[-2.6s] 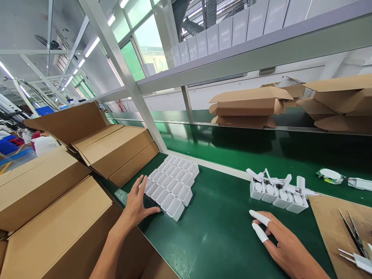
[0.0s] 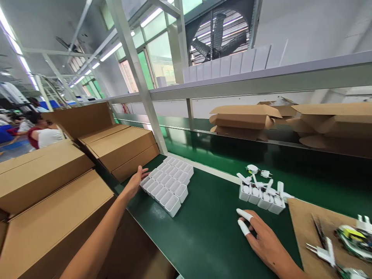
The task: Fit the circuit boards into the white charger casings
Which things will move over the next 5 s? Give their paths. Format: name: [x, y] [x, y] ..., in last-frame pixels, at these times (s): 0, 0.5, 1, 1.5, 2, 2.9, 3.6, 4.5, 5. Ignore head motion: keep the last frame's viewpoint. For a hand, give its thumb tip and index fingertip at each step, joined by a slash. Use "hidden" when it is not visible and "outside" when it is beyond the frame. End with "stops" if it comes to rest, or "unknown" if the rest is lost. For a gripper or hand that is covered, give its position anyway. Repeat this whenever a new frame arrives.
circuit board with white plug: [252, 169] [252, 169] [252, 169] [240, 164] [248, 159] [258, 219] [260, 211] [239, 231] [258, 231]
white charger casing: [173, 205] [173, 205] [173, 205] [173, 205] [173, 205] [173, 205] [173, 205] [173, 207] [230, 220]
left hand: [140, 163]/[149, 169] [192, 213]/[195, 206] [237, 199]/[235, 178] [233, 161]/[229, 156] [226, 151]/[227, 153] [252, 254]/[255, 239] [250, 244]/[259, 237] [171, 213]/[171, 217] [221, 208]/[226, 217]
right hand: [243, 222]/[234, 213] [242, 221]/[232, 211] [277, 205]/[295, 193] [235, 226]/[225, 211] [233, 220]/[227, 207] [357, 202]/[367, 199] outside/[365, 232] [275, 253]/[262, 249] [270, 247]/[254, 219]

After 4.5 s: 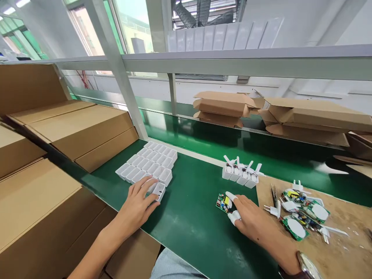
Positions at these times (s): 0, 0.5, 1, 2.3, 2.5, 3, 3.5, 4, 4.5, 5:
circuit board with white plug: [224, 203] [237, 201] [243, 192] [248, 177] [251, 177] [256, 176] [234, 184] hidden hidden hidden
white charger casing: [158, 191] [211, 195] [210, 198] [215, 195] [215, 194] [215, 194] [220, 194] [219, 190] [220, 194] [221, 195]
left hand: [156, 197]/[156, 200] [203, 186]/[207, 194] [208, 214]/[217, 187] [214, 198]/[223, 183] [214, 198]/[223, 182] [214, 198]/[224, 183] [214, 199]/[222, 182] [218, 190]/[217, 173] [222, 200]/[215, 172] [215, 192]/[220, 183]
right hand: [242, 214]/[234, 213] [239, 211]/[229, 192] [239, 213]/[229, 192] [235, 210]/[232, 192] [235, 209]/[232, 191] [234, 211]/[233, 191] [236, 205]/[232, 191] [225, 200]/[217, 189] [225, 202]/[218, 196] [225, 203]/[219, 194]

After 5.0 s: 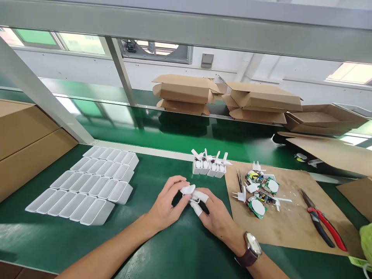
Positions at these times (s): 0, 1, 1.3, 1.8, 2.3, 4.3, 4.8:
row of assembled white chargers: [209, 167] [209, 167] [209, 167] [209, 167] [207, 164] [186, 139] [186, 139]
white charger casing: [192, 195] [195, 195] [197, 196] [188, 186] [185, 160] [174, 138] [174, 138]
circuit board with white plug: [301, 157] [301, 157] [301, 157] [301, 157] [301, 157] [250, 147] [235, 161]
left hand: [186, 194]/[190, 183] [193, 205]/[192, 181] [192, 204]/[190, 182] [184, 193]/[185, 173] [186, 170]/[182, 152] [207, 164]/[212, 162] [210, 186]/[212, 186]
right hand: [198, 202]/[190, 195] [201, 191]/[191, 187] [200, 193]/[189, 192] [203, 192]/[193, 184] [215, 175]/[222, 163] [234, 138]/[238, 135] unknown

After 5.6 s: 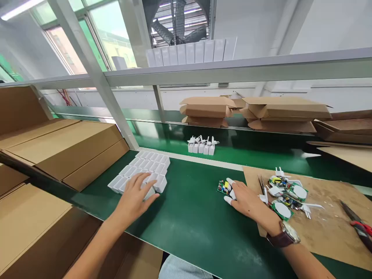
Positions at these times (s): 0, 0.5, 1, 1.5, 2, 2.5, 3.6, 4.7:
circuit board with white plug: [224, 188] [224, 187] [227, 184] [219, 184] [220, 185] [219, 185] [212, 186] hidden
white charger casing: [147, 191] [205, 189] [209, 189] [209, 188] [210, 190] [210, 189] [216, 191] [212, 191]
left hand: [155, 189]/[156, 182] [196, 188]/[198, 190] [211, 198]/[207, 175] [206, 196]/[211, 174] [207, 197]/[213, 176] [208, 198]/[213, 175] [210, 191]/[208, 170] [210, 194]/[212, 180]
right hand: [228, 195]/[226, 188] [232, 197]/[226, 189] [235, 197]/[228, 182] [232, 203]/[227, 181] [232, 204]/[226, 182] [231, 203]/[225, 182] [220, 197]/[211, 185] [220, 199]/[212, 191]

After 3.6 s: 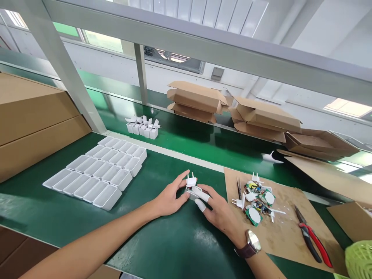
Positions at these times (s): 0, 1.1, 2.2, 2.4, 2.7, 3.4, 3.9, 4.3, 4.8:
white charger casing: [196, 194] [194, 194] [198, 194] [199, 196] [199, 196] [195, 196] [194, 191] [200, 176] [212, 175]
left hand: [189, 193]/[190, 169] [189, 197]/[194, 183] [193, 201]/[193, 177] [194, 201]/[194, 178] [193, 201]/[194, 177] [189, 198]/[193, 176] [188, 198]/[182, 166] [196, 180]/[190, 154] [197, 177]/[195, 155]
right hand: [199, 200]/[192, 188] [199, 202]/[192, 194] [203, 192]/[192, 190] [202, 192]/[192, 190] [202, 192]/[192, 190] [194, 197]/[193, 192] [190, 197]/[191, 197] [181, 206]/[183, 201] [184, 212]/[181, 209]

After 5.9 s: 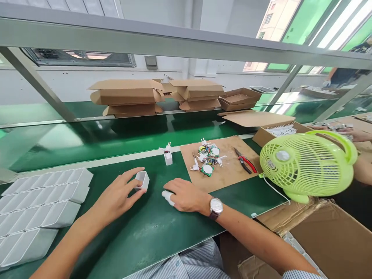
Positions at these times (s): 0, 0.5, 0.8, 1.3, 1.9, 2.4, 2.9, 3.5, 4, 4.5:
white charger casing: [142, 181] [152, 182] [151, 184] [153, 184] [150, 184] stops
circuit board with white plug: [207, 169] [209, 168] [207, 177] [181, 179] [172, 183] [168, 186] [162, 185] [154, 182] stops
left hand: [143, 189]/[140, 190] [153, 191]/[154, 190] [152, 192]/[154, 192] [153, 192]/[156, 183] [152, 191]/[152, 171] [153, 196]/[151, 172] [154, 195]/[147, 171] stops
right hand: [169, 196]/[168, 195] [213, 168]/[206, 164] [206, 173]/[203, 166] [186, 183]/[180, 174] [178, 177]/[174, 169] [181, 190]/[169, 178] [177, 185]/[165, 176] [172, 187]/[159, 177] stops

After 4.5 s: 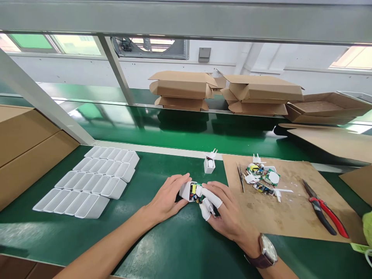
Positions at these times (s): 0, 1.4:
left hand: [185, 196]/[189, 174] [191, 199]/[179, 164]
right hand: [208, 201]/[201, 187] [199, 193]/[191, 189]

